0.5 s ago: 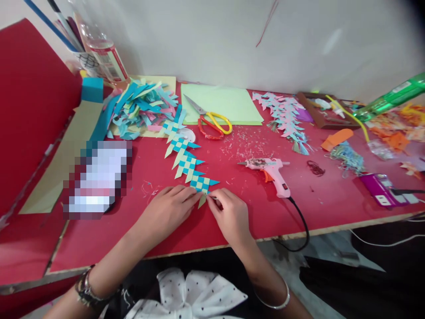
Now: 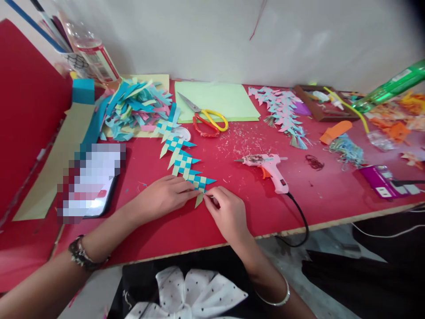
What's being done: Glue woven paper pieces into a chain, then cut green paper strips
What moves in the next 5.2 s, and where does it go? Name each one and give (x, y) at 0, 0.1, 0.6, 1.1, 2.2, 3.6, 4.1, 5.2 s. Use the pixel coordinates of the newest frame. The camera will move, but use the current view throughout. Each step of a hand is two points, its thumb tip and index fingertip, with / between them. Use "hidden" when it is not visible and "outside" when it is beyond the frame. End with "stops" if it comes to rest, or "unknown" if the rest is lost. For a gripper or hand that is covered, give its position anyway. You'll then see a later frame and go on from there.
right hand: (208, 197)/(208, 201) (209, 196)/(208, 202) (209, 196)/(208, 202) (209, 196)/(208, 202) (203, 194)/(203, 190) (205, 192)/(203, 194) (206, 194)/(203, 192) (226, 189)/(223, 191)

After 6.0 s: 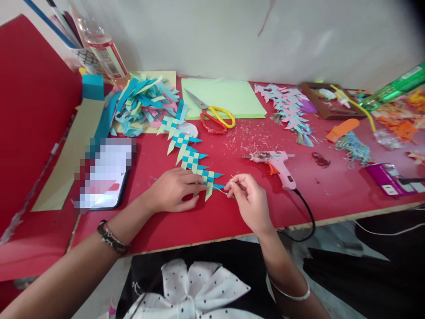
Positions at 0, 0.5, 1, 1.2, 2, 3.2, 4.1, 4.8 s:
right hand: (233, 183)/(231, 185) (231, 182)/(231, 183) (234, 181)/(225, 178) (221, 188)/(216, 182) (212, 188)/(211, 192) (220, 191)/(210, 187) (214, 187)/(209, 181) (220, 192)/(210, 184)

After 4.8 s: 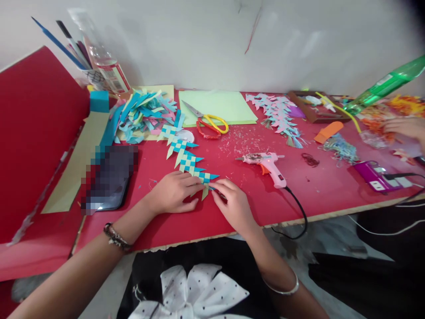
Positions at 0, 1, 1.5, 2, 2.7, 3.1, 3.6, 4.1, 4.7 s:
left hand: (198, 199)/(205, 188) (197, 196)/(204, 190) (196, 198)/(204, 189) (195, 198)/(203, 189) (195, 196)/(200, 188) (182, 173)/(183, 168) (180, 171)/(178, 166) stops
right hand: (215, 191)/(205, 184) (210, 187)/(207, 189) (212, 196)/(204, 185) (213, 202)/(202, 193) (214, 203)/(202, 187) (210, 204)/(202, 191) (209, 186)/(207, 187) (214, 187)/(207, 184) (211, 186)/(203, 183)

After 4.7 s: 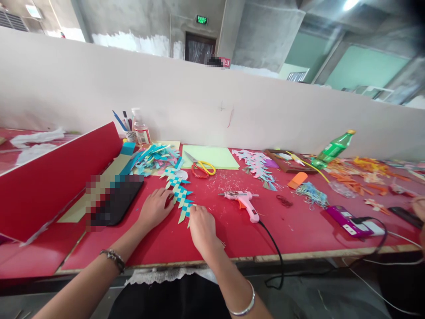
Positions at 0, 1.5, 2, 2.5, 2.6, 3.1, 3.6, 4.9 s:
blue and pale green woven paper chain with tassel: (179, 191) (182, 192) (183, 193) (183, 193) (182, 188) (183, 122) (187, 155) (196, 144)
left hand: (174, 199)/(174, 197) (172, 201)/(174, 197) (177, 200)/(178, 194) (176, 186)/(174, 180) (174, 182)/(172, 175) (184, 152)/(179, 125) (179, 145)/(182, 133) (194, 152)/(184, 159)
right hand: (196, 214)/(191, 212) (200, 226)/(190, 216) (200, 229)/(190, 217) (210, 232)/(202, 212) (216, 227)/(207, 213) (194, 160)/(193, 143) (190, 134)/(182, 129) (197, 140)/(197, 145)

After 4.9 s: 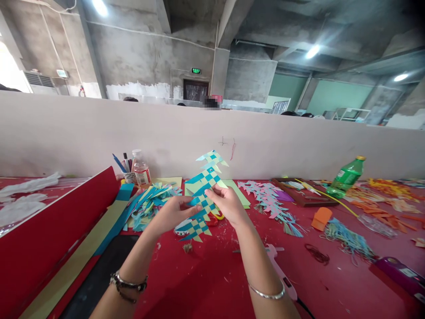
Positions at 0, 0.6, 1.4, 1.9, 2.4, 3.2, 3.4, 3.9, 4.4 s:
blue and pale green woven paper chain with tassel: (204, 194) (226, 187) (221, 187) (211, 188) (205, 190) (226, 181) (232, 179) (231, 179) (225, 181)
left hand: (202, 206)/(190, 216) (204, 220)/(201, 225) (206, 225)/(207, 225) (188, 193)/(182, 199) (178, 185)/(182, 201) (205, 221)/(204, 223) (205, 217)/(203, 224) (207, 216)/(200, 223) (205, 220)/(202, 214)
right hand: (205, 190)/(204, 194) (230, 177)/(231, 185) (223, 181)/(223, 188) (214, 185)/(216, 192) (208, 188)/(211, 197) (227, 177)/(231, 188) (236, 174)/(243, 187) (234, 175)/(240, 187) (228, 180)/(226, 185)

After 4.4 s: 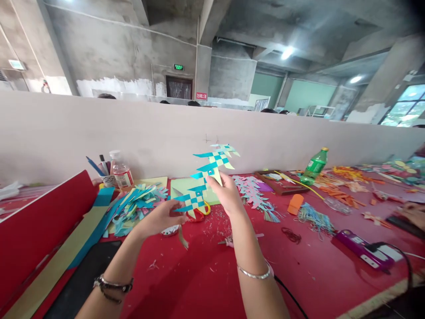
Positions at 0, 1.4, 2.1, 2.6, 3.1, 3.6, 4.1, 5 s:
blue and pale green woven paper chain with tassel: (207, 177) (260, 166) (251, 192) (248, 193) (251, 194) (249, 191) (245, 196) (235, 200)
scissors with yellow and red handles: (203, 209) (203, 209) (203, 209) (203, 209) (203, 209) (203, 209) (203, 209) (185, 204)
left hand: (189, 217)/(186, 212) (154, 186)/(150, 195) (157, 186)/(150, 205) (160, 188)/(154, 206) (154, 188)/(150, 201) (153, 189)/(150, 198) (146, 188)/(144, 195) (126, 185)/(123, 193)
right hand: (208, 176)/(208, 181) (264, 165)/(264, 159) (258, 189)/(259, 188) (252, 203)/(257, 195) (260, 195)/(261, 192) (253, 200)/(254, 198) (246, 187)/(246, 191) (191, 211)/(192, 206)

